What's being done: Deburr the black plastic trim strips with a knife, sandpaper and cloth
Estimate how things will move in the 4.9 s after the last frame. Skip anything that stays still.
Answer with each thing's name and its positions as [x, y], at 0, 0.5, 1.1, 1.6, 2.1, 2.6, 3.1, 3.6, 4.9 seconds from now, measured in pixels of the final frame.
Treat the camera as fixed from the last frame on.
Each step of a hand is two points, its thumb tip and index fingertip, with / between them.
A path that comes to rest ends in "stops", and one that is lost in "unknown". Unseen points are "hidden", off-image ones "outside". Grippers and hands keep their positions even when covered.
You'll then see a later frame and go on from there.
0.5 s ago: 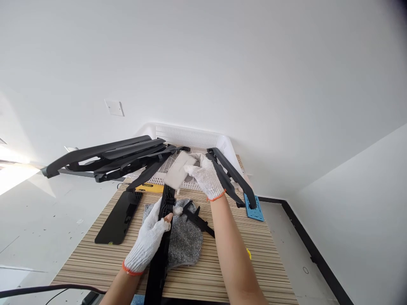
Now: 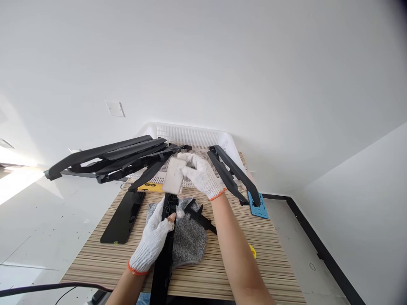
black plastic trim strip: [165, 247] [165, 243] [168, 239] [173, 233] [173, 206] [170, 216] [169, 217] [168, 218] [166, 220]
white and grey-green sanding block: [174, 175] [177, 170] [177, 176] [185, 166] [181, 165] [186, 170] [202, 167] [190, 208] [180, 156]
left hand: [175, 218]/[175, 194] [175, 215]/[175, 197] [179, 253]/[180, 250] [184, 219]/[183, 231] [181, 196]/[179, 203] [180, 212]/[179, 235] [177, 219]/[176, 248] stops
right hand: [179, 169]/[175, 158] [183, 165]/[180, 154] [182, 166]/[179, 158] [182, 164]/[187, 148] [182, 163]/[187, 148] [186, 154]/[195, 159] [203, 147]/[196, 155] [184, 155]/[182, 164] [177, 153]/[192, 142]

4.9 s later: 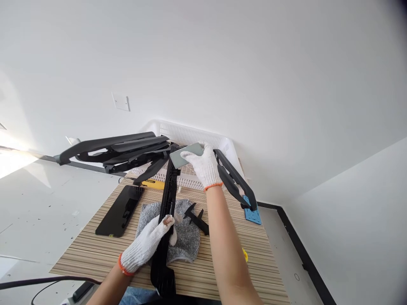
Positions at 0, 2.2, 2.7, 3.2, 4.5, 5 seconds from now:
black plastic trim strip: [166, 216] [169, 213] [170, 204] [168, 204] [176, 190] [175, 192]
white and grey-green sanding block: [186, 155] hidden [194, 145] [201, 140] [189, 157] [181, 160]
left hand: [176, 216]/[172, 245] [179, 215]/[178, 230] [178, 213]/[177, 223] [171, 217]/[161, 245] [180, 207]/[176, 219] [180, 207]/[175, 222]

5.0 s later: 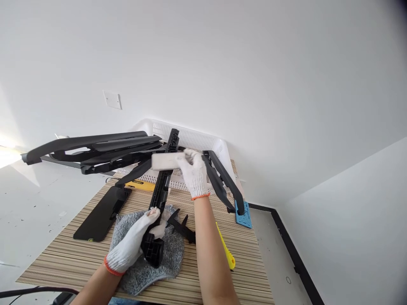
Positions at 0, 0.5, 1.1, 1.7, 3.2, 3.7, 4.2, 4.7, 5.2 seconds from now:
black plastic trim strip: [160, 195] [163, 191] [163, 188] [163, 187] [161, 200] [161, 198] [165, 196] [163, 197] [162, 196]
white and grey-green sanding block: [168, 161] [165, 164] [173, 160] [172, 166] [173, 164] [175, 164] [179, 162] [173, 165] [179, 160]
left hand: [164, 211]/[159, 226] [169, 213]/[157, 229] [168, 217]/[166, 221] [171, 216]/[164, 223] [160, 210]/[158, 226] [162, 212]/[159, 228] [166, 212]/[163, 232] [165, 211]/[165, 229] [167, 216]/[164, 225]
right hand: [180, 155]/[184, 152] [178, 156]/[180, 153] [182, 154]/[185, 153] [182, 154]/[183, 155] [182, 156]/[184, 156] [182, 156]/[186, 156] [187, 156]/[190, 154] [186, 157]/[188, 158] [195, 153]/[191, 151]

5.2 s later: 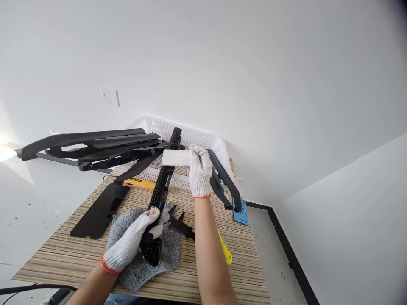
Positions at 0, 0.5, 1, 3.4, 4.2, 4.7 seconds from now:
black plastic trim strip: [160, 194] [158, 193] [158, 192] hidden [158, 187] [158, 184]
white and grey-green sanding block: [177, 158] [163, 160] [168, 163] [173, 156] [176, 169] [172, 164]
right hand: [193, 151]/[190, 149] [168, 160]/[176, 152] [178, 152]/[182, 163] [180, 151]/[185, 158] [180, 155]/[184, 153] [177, 157]/[180, 143]

